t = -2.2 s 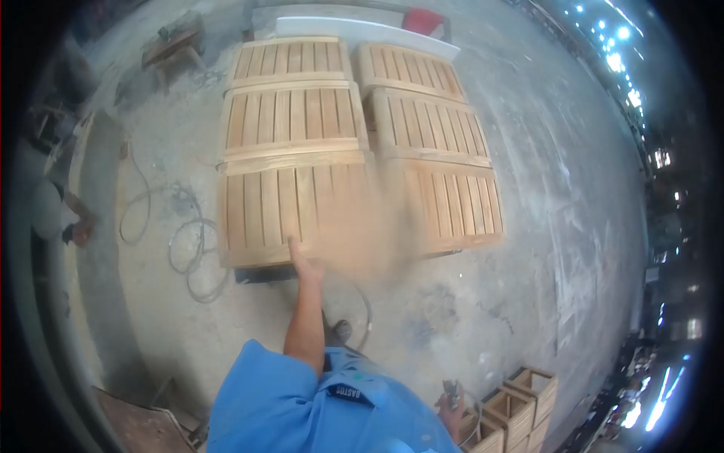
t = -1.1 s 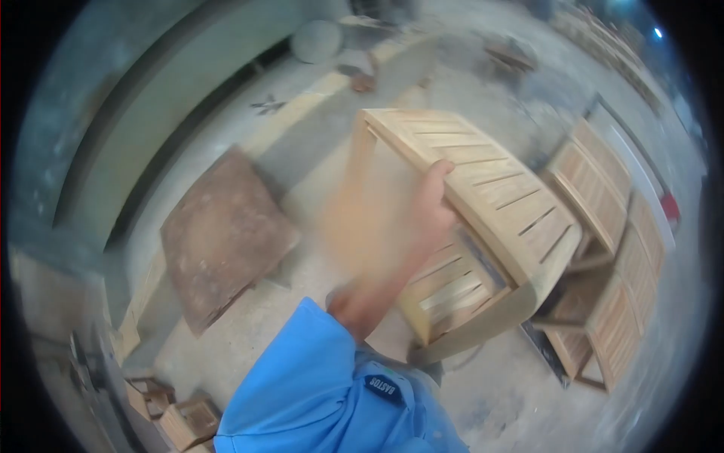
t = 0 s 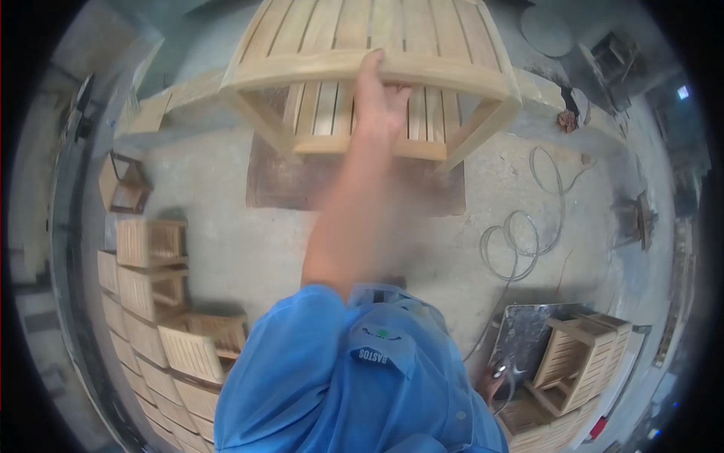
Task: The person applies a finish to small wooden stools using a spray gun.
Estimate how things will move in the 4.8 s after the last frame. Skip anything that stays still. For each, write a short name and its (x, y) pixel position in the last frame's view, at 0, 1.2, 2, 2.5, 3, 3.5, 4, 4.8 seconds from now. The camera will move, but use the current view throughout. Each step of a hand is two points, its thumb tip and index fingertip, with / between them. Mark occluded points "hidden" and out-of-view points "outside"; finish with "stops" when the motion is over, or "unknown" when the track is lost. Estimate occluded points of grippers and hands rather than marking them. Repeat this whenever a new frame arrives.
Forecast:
slatted wooden stool: (371, 74) (308, 75) (340, 80) (322, 86) (319, 92) (338, 83) (358, 84) (365, 87)
metal spray gun with hose: (499, 373) (310, 116) (350, 116) (344, 139) (357, 157) (381, 163) (407, 126) (421, 138)
left hand: (374, 57)/(381, 59) (260, 52)/(236, 35) (274, 44)/(244, 30) (255, 50)/(227, 35) (253, 55)/(223, 43) (268, 44)/(236, 34) (267, 48)/(234, 47) (267, 52)/(231, 42)
right hand: (493, 363)/(503, 359) (297, 123)/(308, 103) (336, 124)/(346, 104) (333, 147)/(341, 124) (347, 168)/(354, 145) (372, 171)/(378, 144) (395, 131)/(403, 109) (408, 143)/(417, 124)

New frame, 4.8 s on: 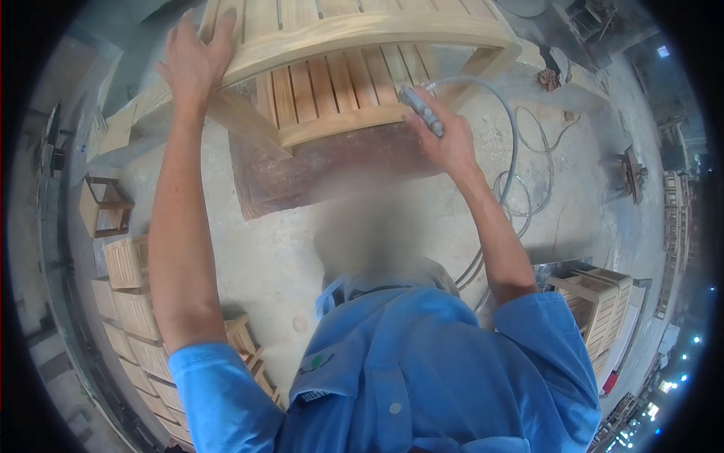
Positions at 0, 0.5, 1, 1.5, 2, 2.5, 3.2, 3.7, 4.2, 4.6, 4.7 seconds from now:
slatted wooden stool: (353, 51) (350, 50) (350, 53) (341, 55) (352, 50) (357, 48) (373, 45) (395, 17) outside outside outside
metal spray gun with hose: (422, 110) (452, 113) (456, 117) (458, 122) (466, 122) (471, 114) (482, 120) (479, 150) (407, 72) (453, 13) outside
left hand: (231, 17)/(188, 12) (232, 14)/(191, 11) (242, 15)/(208, 23) (237, 18)/(201, 22) outside/(210, 5) (257, 10)/(220, 7) (288, 5)/outside outside outside outside outside
right hand: (407, 117)/(417, 93) (437, 119)/(449, 92) (442, 121)/(453, 97) (445, 127)/(455, 100) (453, 126)/(463, 103) (457, 116)/(468, 94) (471, 122)/(485, 104) (477, 158)/(472, 142) (396, 75)/(402, 64) (433, 7)/(450, 2) outside

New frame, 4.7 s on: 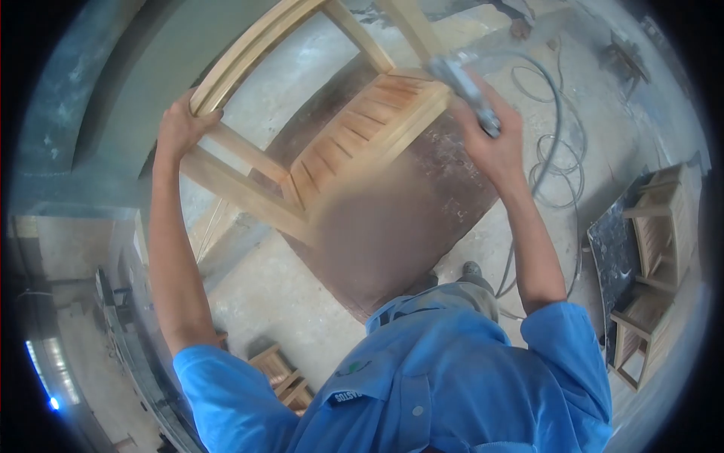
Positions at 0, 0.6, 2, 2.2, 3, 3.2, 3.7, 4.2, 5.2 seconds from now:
slatted wooden stool: (317, 108) (315, 120) (393, 142) (410, 155) (476, 181) (477, 174) (443, 206) (415, 196) (408, 220)
metal spray gun with hose: (466, 93) (436, 104) (473, 242) (503, 248) (547, 295) (557, 302) (491, 368) (475, 362) (589, 396)
brown rectangular turntable: (379, 181) (379, 181) (379, 181) (379, 181) (379, 181) (379, 181) (379, 181) (438, 236) (471, 185)
left hand: (217, 113)/(205, 90) (220, 109)/(204, 85) (276, 127)/(252, 119) (310, 165)/(282, 147) (441, 199)/(378, 201) (459, 163)/(379, 171) (407, 218)/(330, 207) (325, 214)/(276, 199) (420, 341)/(404, 318)
right hand: (451, 102)/(461, 73) (422, 110)/(435, 91) (468, 264)/(459, 225) (504, 271)/(489, 231) (537, 317)/(553, 279) (544, 328)/(561, 286) (481, 392)/(495, 356) (470, 378)/(481, 346) (576, 410)/(587, 391)

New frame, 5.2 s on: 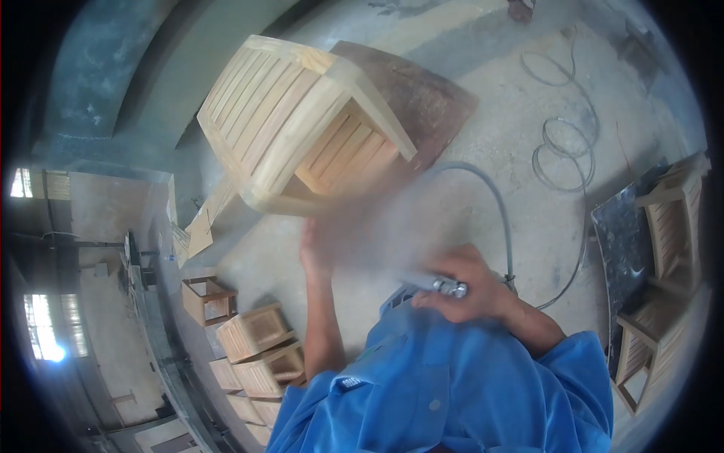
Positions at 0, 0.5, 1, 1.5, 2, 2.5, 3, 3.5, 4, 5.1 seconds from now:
slatted wooden stool: (300, 127) (301, 133) (295, 135) (299, 129) (303, 132) (308, 124) (267, 95) (226, 84) (226, 78) (234, 81)
metal spray gun with hose: (428, 280) (452, 205) (453, 209) (442, 176) (448, 206) (489, 210) (475, 153) (349, 128) (306, 88) (329, 96)
brown rectangular turntable: (390, 119) (367, 144) stops
left hand: (312, 227)/(309, 212) (296, 226)/(296, 214) (294, 231)/(296, 219) (331, 274)/(332, 266) (333, 274)/(336, 269) (280, 187)/(270, 186) (179, 110)/(189, 129) (157, 91)/(164, 110) (177, 85)/(175, 99) (192, 85)/(189, 96)
right hand: (414, 303)/(402, 253) (449, 223)/(452, 190) (444, 220)/(450, 196) (425, 212)/(435, 154) (436, 238)/(441, 187) (485, 226)/(488, 199) (465, 174)/(469, 143) (346, 146)/(346, 115) (304, 106)/(303, 78) (321, 103)/(330, 89)

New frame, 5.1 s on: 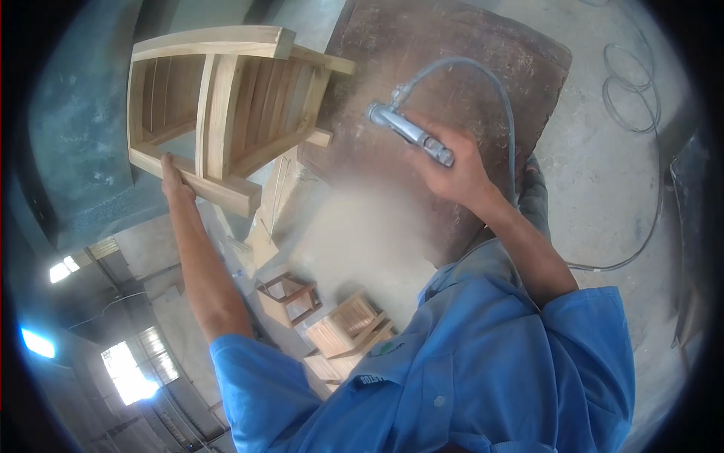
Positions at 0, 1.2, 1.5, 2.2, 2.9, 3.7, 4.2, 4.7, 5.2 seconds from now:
slatted wooden stool: (226, 113) (212, 124) (215, 127) (214, 136) (212, 119) (264, 166) (323, 177) (279, 186) (262, 178)
metal spray gun with hose: (409, 131) (356, 112) (336, 133) (316, 146) outside outside (447, 156) (527, 261) (559, 204)
brown rectangular turntable: (441, 119) (441, 119) (441, 119) (441, 119) (324, 78) (360, 97) (391, 153) (402, 182) (420, 164)
left hand: (169, 152)/(176, 162) (165, 168)/(174, 174) (166, 167)/(174, 172) (160, 177)/(168, 179) (175, 186)/(181, 189) (263, 249)/(264, 249) (349, 265)/(336, 262) (368, 277)/(343, 269) (343, 262)/(329, 267)
right hand: (400, 153)/(404, 111) (349, 129)/(353, 106) (333, 143)/(331, 122) (314, 155)/(313, 134) outside (331, 11)/(329, 0) (430, 175)/(450, 151) (518, 282)/(520, 234) (556, 235)/(536, 177)

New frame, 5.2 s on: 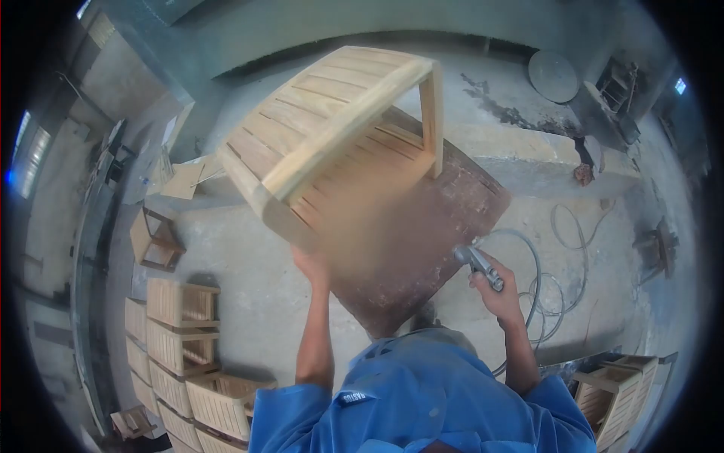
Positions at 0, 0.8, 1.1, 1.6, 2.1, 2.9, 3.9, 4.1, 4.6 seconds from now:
slatted wooden stool: (334, 147) (351, 148) (350, 141) (360, 136) (359, 132) (363, 119) (351, 163) (345, 159) (325, 155)
metal spray gun with hose: (480, 266) (486, 213) (470, 196) (506, 156) (532, 137) (500, 213) (467, 230) (480, 243) (484, 258)
brown rectangular turntable: (402, 226) (428, 223) (435, 212) stops
left hand: (321, 234)/(304, 230) (297, 214)/(289, 211) (298, 209)/(292, 207) (300, 194)/(292, 195) (295, 181)/(289, 185) (305, 165)/(297, 170) (322, 232)/(317, 234) (306, 229)/(302, 231) (269, 219)/(266, 217)
right hand: (474, 275)/(475, 254) (469, 230)/(458, 186) (449, 212)/(439, 169) (489, 159)/(485, 126) (524, 144)/(525, 123) (495, 226)/(491, 202) (457, 238)/(467, 221) (471, 253)/(486, 233) (483, 257)/(477, 265)

